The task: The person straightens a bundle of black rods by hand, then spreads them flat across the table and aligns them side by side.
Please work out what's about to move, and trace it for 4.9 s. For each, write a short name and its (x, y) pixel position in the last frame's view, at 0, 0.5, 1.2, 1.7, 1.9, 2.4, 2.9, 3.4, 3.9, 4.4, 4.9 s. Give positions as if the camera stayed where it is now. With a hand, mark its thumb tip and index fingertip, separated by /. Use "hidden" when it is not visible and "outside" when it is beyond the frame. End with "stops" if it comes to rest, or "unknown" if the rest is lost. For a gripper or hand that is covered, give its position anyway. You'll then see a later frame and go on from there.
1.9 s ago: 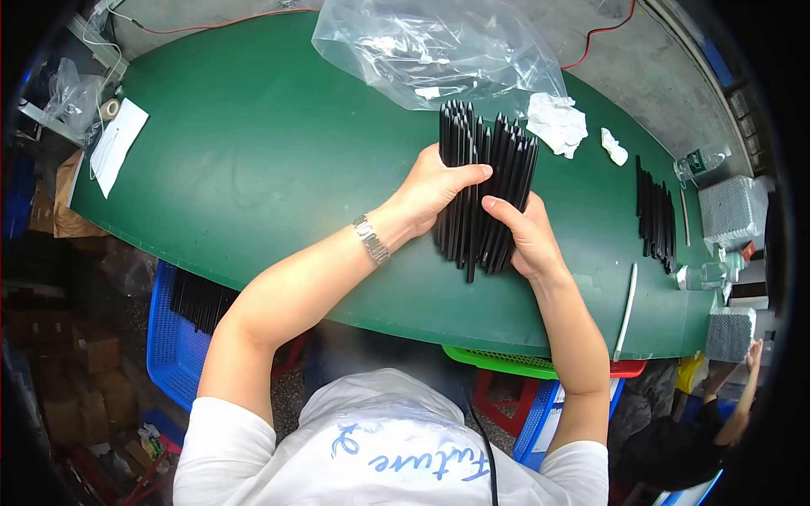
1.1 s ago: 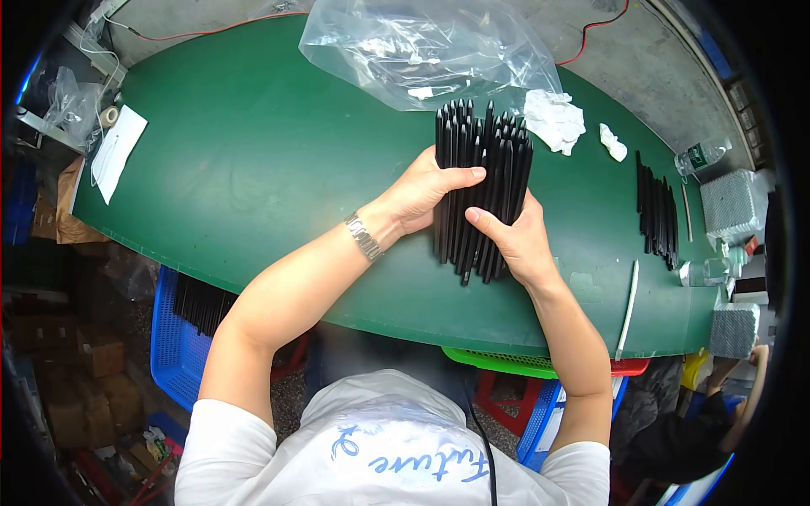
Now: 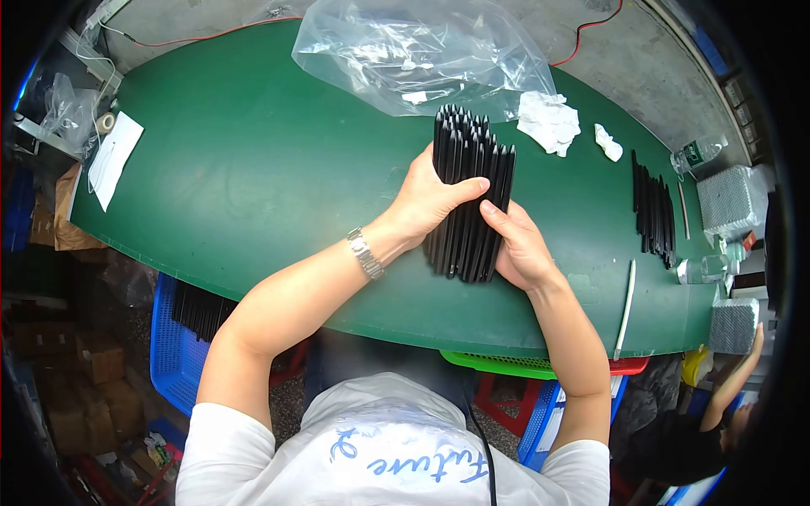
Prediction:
right hand: (483, 201)/(460, 186) (480, 201)/(470, 187) (477, 201)/(481, 179) (475, 201)/(481, 179) (470, 205)/(480, 176) (481, 195)/(467, 184) (478, 199)/(462, 189) (483, 196)/(467, 184) (483, 196)/(467, 189) (480, 196)/(474, 197) (483, 195)/(484, 206)

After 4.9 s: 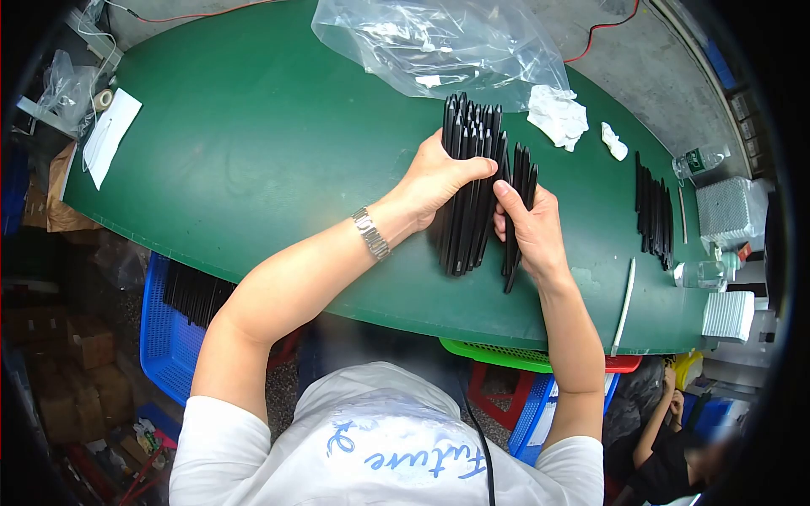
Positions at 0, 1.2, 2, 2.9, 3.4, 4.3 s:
large bundle of black rods: (470, 185) (470, 184) (469, 184) (467, 209) (467, 216) (481, 184)
small bunch of black rods: (518, 213) (523, 211) (580, 198) (548, 398) (555, 386) hidden
right hand: (495, 182)/(494, 194) (497, 181)/(498, 190) (571, 165)/(560, 156) (521, 412)/(528, 400) (534, 372)/(540, 368) (474, 185)/(486, 152)

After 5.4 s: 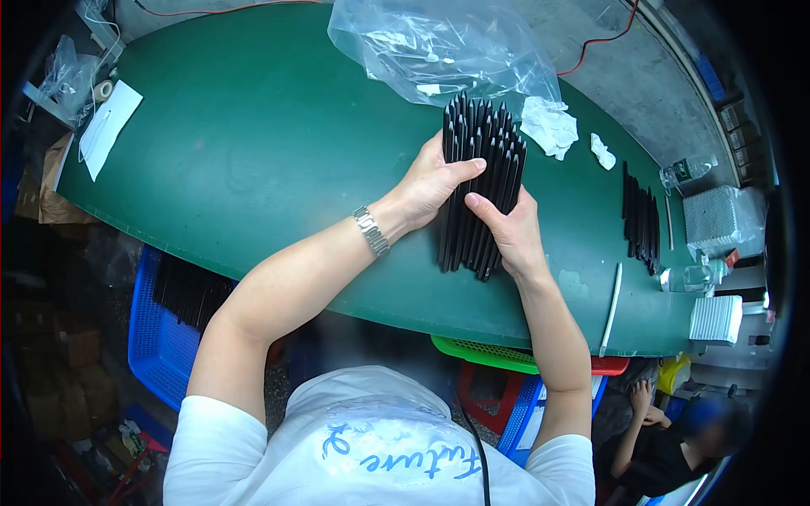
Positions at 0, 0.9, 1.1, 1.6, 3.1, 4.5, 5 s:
large bundle of black rods: (480, 187) (492, 189) (494, 195) (484, 217) (472, 172) (478, 182) (476, 183)
left hand: (485, 163)/(485, 137) (494, 161)/(482, 120) (497, 177)/(480, 95) (471, 215)/(513, 210) (469, 193)/(470, 173) (469, 213)/(468, 203) (466, 207)/(469, 194)
right hand: (467, 195)/(479, 171) (457, 219)/(459, 184) (464, 221)/(456, 178) (479, 233)/(451, 216) (470, 168)/(465, 151) (485, 143)/(478, 145) (465, 177)/(469, 161)

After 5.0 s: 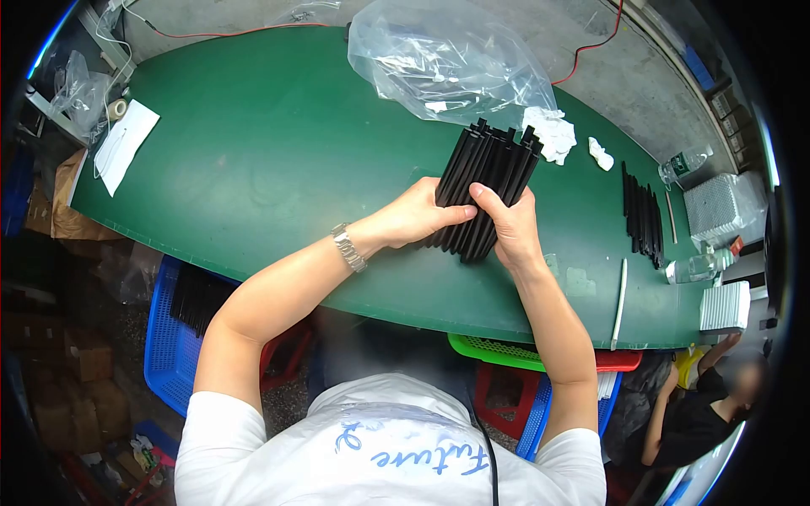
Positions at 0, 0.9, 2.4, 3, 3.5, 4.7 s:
large bundle of black rods: (483, 190) (503, 188) (437, 243) (430, 245) (430, 246) (433, 252)
left hand: (476, 212)/(478, 201) (478, 222)/(482, 201) (395, 279)/(422, 236) (399, 321)/(420, 260) stops
right hand: (474, 185)/(477, 170) (488, 188)/(497, 168) (478, 282)/(481, 229) (466, 320)/(471, 248) (446, 330)/(438, 252) (408, 213)/(401, 174)

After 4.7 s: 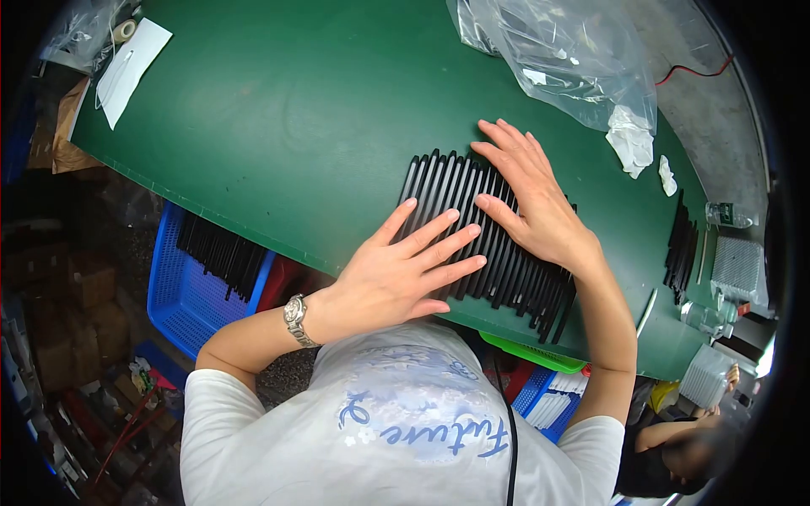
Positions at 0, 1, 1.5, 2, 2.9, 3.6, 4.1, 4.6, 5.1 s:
large bundle of black rods: (487, 234) (481, 231) (481, 231) (481, 231) (487, 235) (494, 234) (499, 237) (507, 238) (505, 245)
single black rod: hidden (492, 229) (518, 376) hidden hidden hidden hidden hidden hidden
left hand: (435, 313)/(481, 262) (446, 328)/(488, 303) (489, 424)/(514, 406) (505, 374)/(521, 361) (501, 362)/(535, 321) (437, 306)/(473, 233) (449, 313)/(484, 231) (477, 300)/(509, 222) (560, 201)/(574, 195)
right hand: (481, 199)/(481, 148) (508, 199)/(497, 188) (626, 310)/(618, 298) (539, 335)/(560, 303) (529, 334)/(559, 298) (509, 312)/(524, 284) (520, 326)/(575, 272) (516, 325)/(553, 267) (535, 325)/(557, 286)

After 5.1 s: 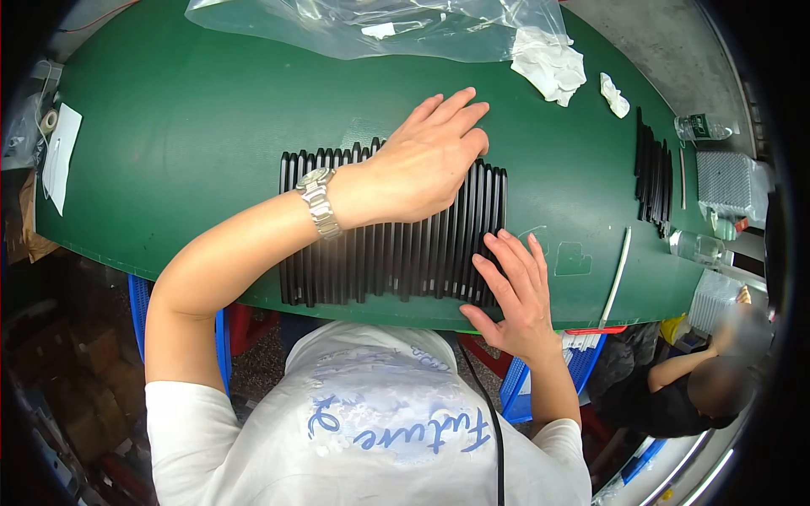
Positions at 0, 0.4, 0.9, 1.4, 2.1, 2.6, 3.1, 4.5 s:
large bundle of black rods: (395, 230) (394, 230) (394, 230) (394, 230) (385, 223) (386, 225) (388, 223) (419, 220)
left hand: (457, 160)/(474, 148) (473, 175)/(502, 154) (392, 154)/(425, 126) (306, 193)/(330, 144) (366, 204)/(409, 150) (358, 240)/(404, 188) (339, 330)/(367, 273) (386, 322)/(427, 263)
right hand: (467, 306)/(478, 259) (484, 306)/(506, 272) (616, 379)/(618, 370) (622, 341)/(632, 339) (446, 313)/(486, 237) (436, 302)/(460, 236) (414, 339)/(392, 258) (462, 333)/(459, 256)

